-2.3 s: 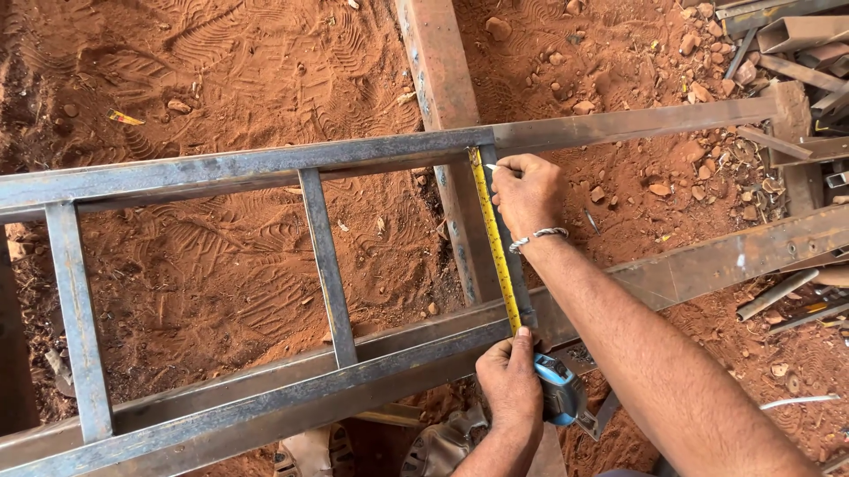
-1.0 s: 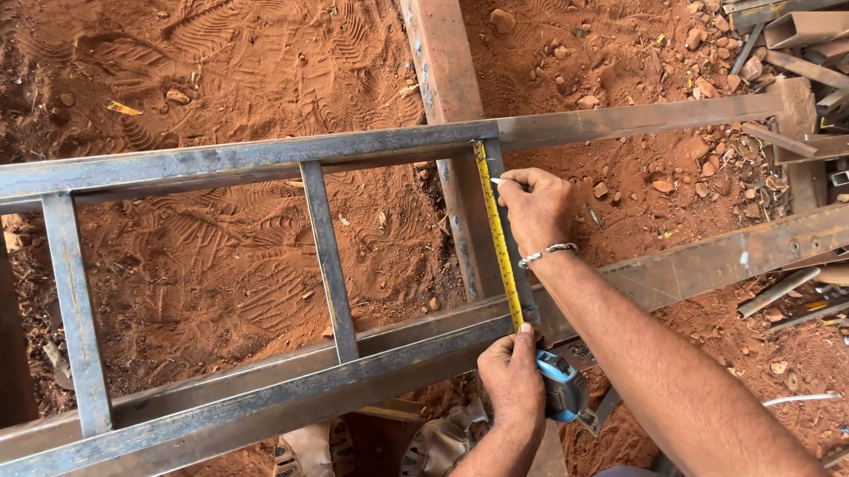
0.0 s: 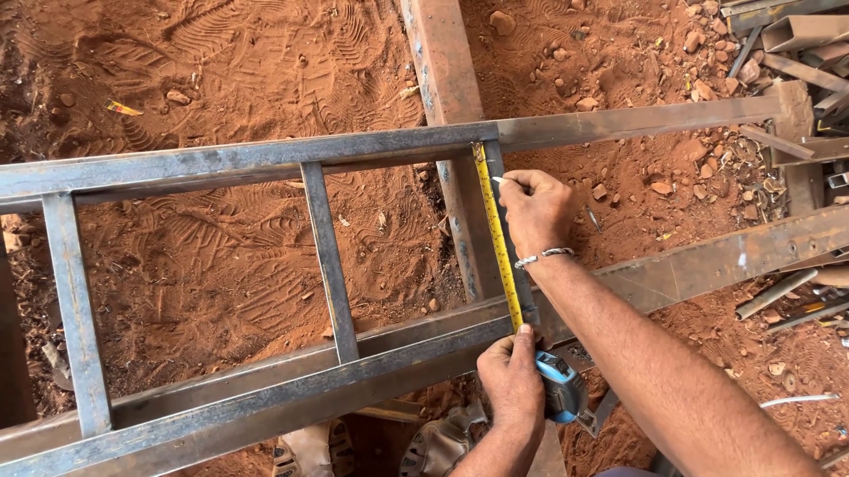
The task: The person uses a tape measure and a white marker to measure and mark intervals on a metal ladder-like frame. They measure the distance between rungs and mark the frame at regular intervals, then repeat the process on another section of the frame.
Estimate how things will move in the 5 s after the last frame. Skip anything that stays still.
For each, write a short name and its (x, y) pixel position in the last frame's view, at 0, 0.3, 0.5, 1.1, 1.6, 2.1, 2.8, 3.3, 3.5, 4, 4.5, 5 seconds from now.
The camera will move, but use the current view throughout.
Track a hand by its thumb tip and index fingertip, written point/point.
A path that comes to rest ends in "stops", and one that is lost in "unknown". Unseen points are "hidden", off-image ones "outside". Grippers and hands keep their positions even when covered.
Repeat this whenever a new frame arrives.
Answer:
white chalk marker: (500, 179) (501, 180) (495, 180) (496, 180) (514, 192) (504, 203) stops
right hand: (508, 184)/(506, 179) (510, 184)/(507, 179) (506, 182)/(503, 179) (507, 184)/(504, 181) (520, 198)/(518, 194) (510, 205)/(508, 201) (509, 202)/(508, 197) stops

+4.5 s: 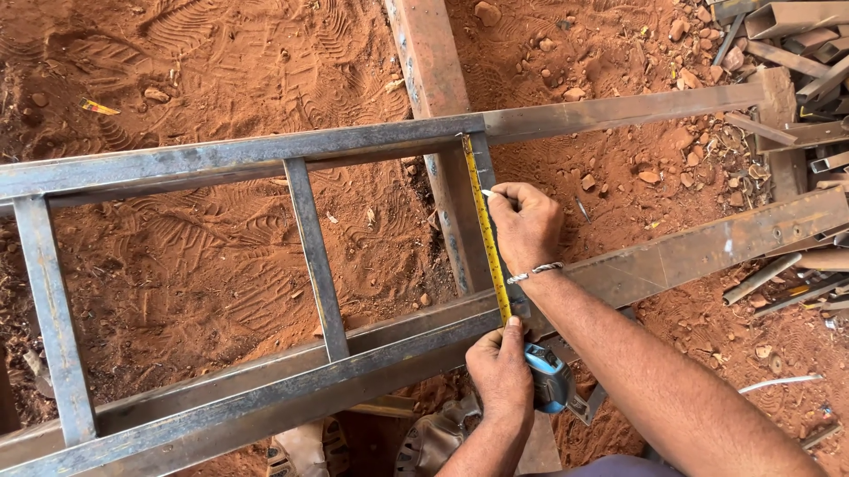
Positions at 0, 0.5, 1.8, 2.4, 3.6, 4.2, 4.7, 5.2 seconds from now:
white chalk marker: (488, 193) (489, 192) (492, 209) (509, 231) (500, 228) (506, 226) (502, 228) (514, 235)
right hand: (496, 194)/(495, 190) (498, 194)/(498, 190) (499, 212)/(499, 209) (517, 231)/(511, 229) (507, 228)/(506, 229) (513, 228)/(512, 227) (509, 228)/(509, 226) (523, 235)/(521, 233)

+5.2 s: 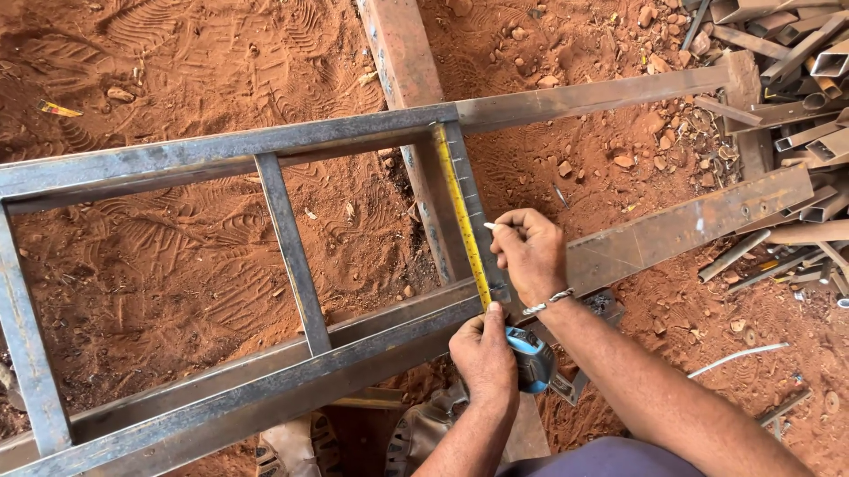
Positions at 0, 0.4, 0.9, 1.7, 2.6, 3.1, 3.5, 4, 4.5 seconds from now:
white chalk marker: (490, 227) (482, 233) (482, 233) (475, 235) (477, 231) (475, 220) (481, 218) (494, 216) (476, 237)
right hand: (498, 226)/(496, 224) (489, 234)/(488, 233) (489, 233)/(488, 233) (480, 233)/(485, 226) (482, 230)/(486, 224) (482, 220)/(482, 218) (487, 217)/(489, 216) (499, 216)/(498, 214) (485, 236)/(484, 237)

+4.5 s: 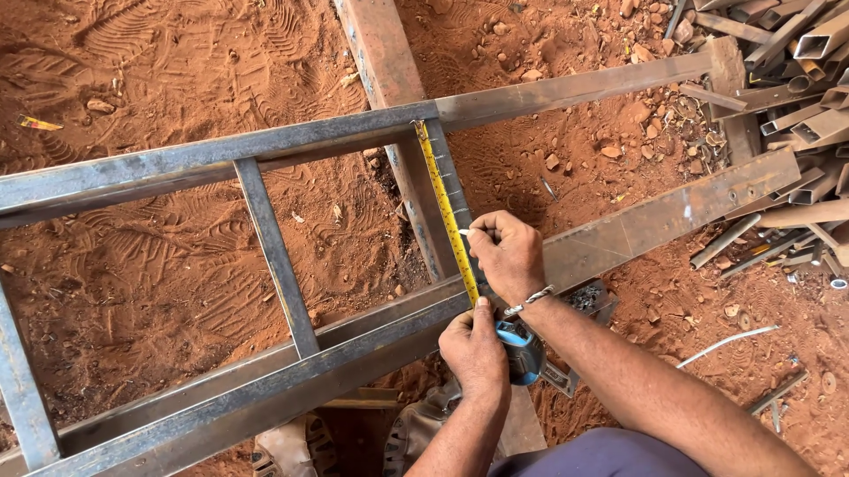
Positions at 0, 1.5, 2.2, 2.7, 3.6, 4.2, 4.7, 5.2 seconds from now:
white chalk marker: (464, 232) (484, 211) hidden hidden hidden hidden hidden (419, 195)
right hand: (473, 230)/(473, 231) (489, 218)/(485, 211) (447, 203)/(421, 201) (449, 211)/(425, 203) stops

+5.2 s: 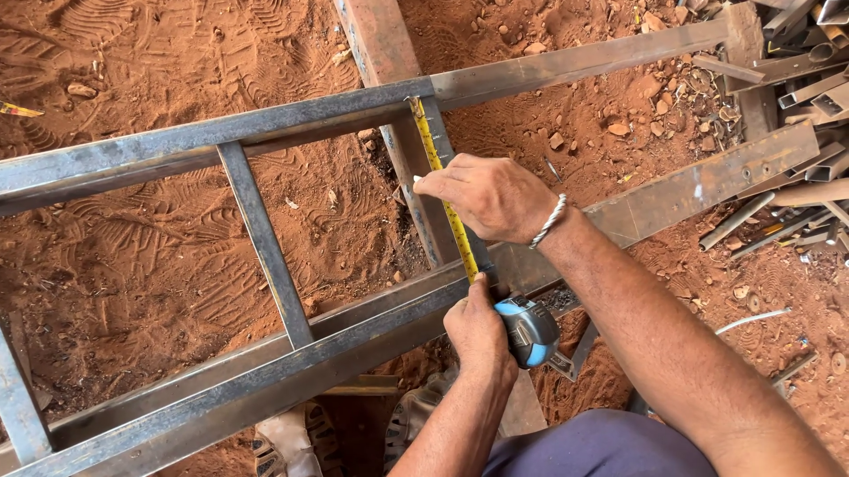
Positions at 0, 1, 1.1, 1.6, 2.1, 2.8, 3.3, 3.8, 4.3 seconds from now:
blue tape measure with yellow blade: (528, 331) (490, 293) (498, 320) (496, 334) (477, 327) (476, 327) (477, 329) (474, 326) (471, 315)
left hand: (477, 277)/(502, 287) (462, 239)/(474, 246) (462, 260)/(478, 273) (473, 261)/(474, 270) (442, 222)/(429, 216) (436, 224)/(428, 223) stops
right hand: (448, 195)/(422, 181) (678, 259)/(667, 268) (611, 285)/(599, 294) (484, 280)/(475, 296) (466, 280)/(465, 301) (464, 281)/(463, 300) (464, 282)/(459, 299) (467, 282)/(459, 298) (463, 272)/(458, 287)

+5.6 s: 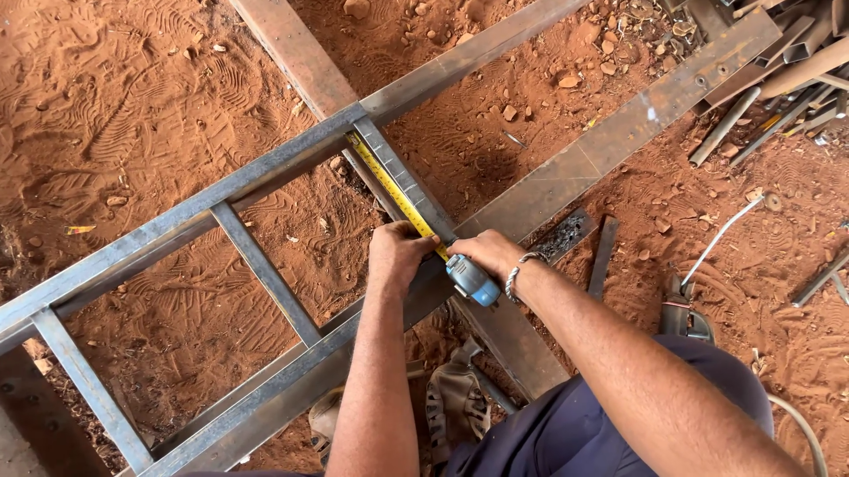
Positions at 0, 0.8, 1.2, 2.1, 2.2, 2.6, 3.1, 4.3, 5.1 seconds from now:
right hand: (451, 248)/(456, 261) (451, 249)/(457, 263) (451, 247)/(457, 262) (450, 238)/(453, 253) (450, 239)/(453, 253) (450, 239)/(454, 254) (453, 240)/(457, 259) (472, 242)/(477, 246) (449, 215)/(453, 209)

